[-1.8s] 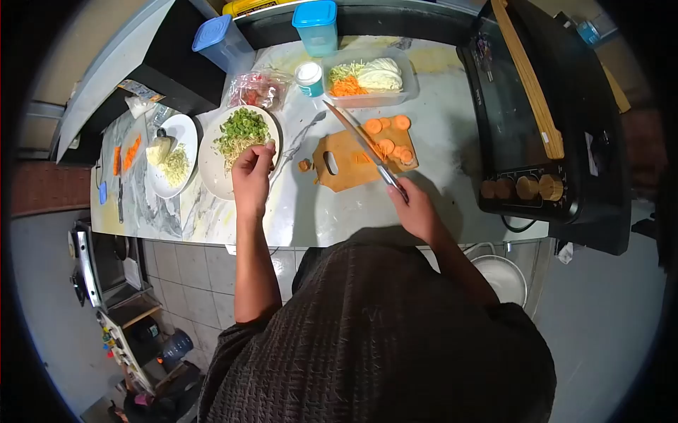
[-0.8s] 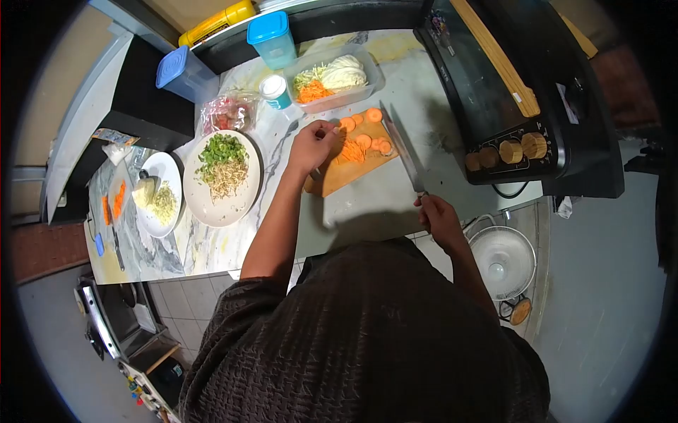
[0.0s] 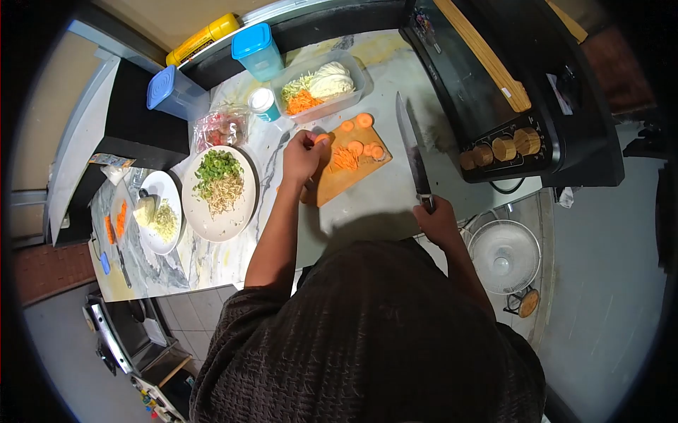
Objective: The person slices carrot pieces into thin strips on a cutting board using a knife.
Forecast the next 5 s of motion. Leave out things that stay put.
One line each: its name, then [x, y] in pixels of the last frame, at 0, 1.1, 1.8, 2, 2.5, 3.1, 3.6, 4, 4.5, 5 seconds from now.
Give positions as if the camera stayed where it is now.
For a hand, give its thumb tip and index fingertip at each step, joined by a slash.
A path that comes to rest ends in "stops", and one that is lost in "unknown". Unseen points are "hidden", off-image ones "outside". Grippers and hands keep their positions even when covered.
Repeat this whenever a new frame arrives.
kitchen knife: [416, 162] [412, 165] [405, 147] [401, 148] [384, 155] [348, 173] [356, 165] [350, 166] stops
round carrot slice: [355, 148] [355, 148] [356, 148] [355, 146] [314, 140] [293, 183] [320, 168] [325, 167] stops
thick round carrot slice: [322, 140] [345, 131] stops
left hand: [325, 141]/[316, 143] [347, 134]/[337, 128] [353, 151]/[353, 140] [354, 152]/[352, 145] [315, 141]/[313, 136] [290, 185]/[286, 179] [319, 170]/[313, 169] [323, 170]/[314, 176] [327, 166]/[316, 179] [331, 175]/[326, 166]
right hand: [414, 208]/[419, 216] [416, 205]/[421, 209] [412, 182]/[415, 188] [409, 182]/[414, 186] [401, 185]/[404, 190] [375, 190]/[380, 198] [383, 186]/[388, 196] [373, 187]/[381, 199] [369, 185]/[376, 195] [369, 186]/[376, 195]

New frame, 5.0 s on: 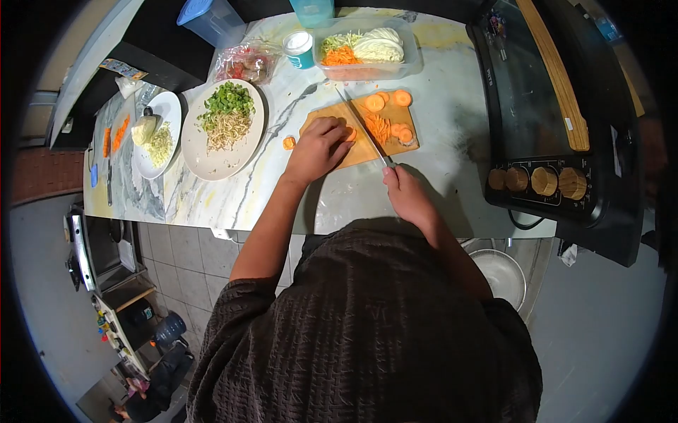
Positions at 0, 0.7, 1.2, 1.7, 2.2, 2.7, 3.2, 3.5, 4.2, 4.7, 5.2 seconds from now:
right hand: [386, 168]/[389, 180] [377, 162]/[383, 174] [378, 161]/[386, 172] [379, 160]/[388, 168] [376, 158]/[385, 166] [384, 163]/[391, 173] [387, 162]/[399, 170] [388, 164]/[397, 176] [378, 157]/[385, 169] [373, 157]/[381, 167] [372, 156]/[383, 166]

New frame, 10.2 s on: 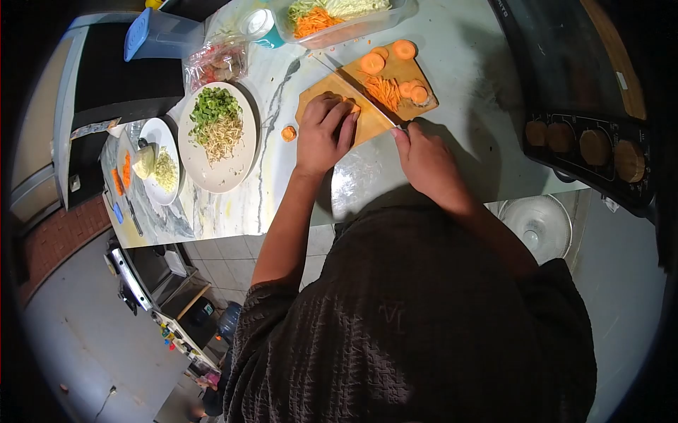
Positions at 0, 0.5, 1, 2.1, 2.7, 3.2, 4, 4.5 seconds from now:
kitchen knife: [374, 103] [361, 108] [359, 107] [371, 107] [364, 108] stops
right hand: [395, 131]/[411, 139] [383, 131]/[396, 138] [384, 130]/[397, 136] [392, 133]/[409, 140] [387, 134]/[402, 142] stops

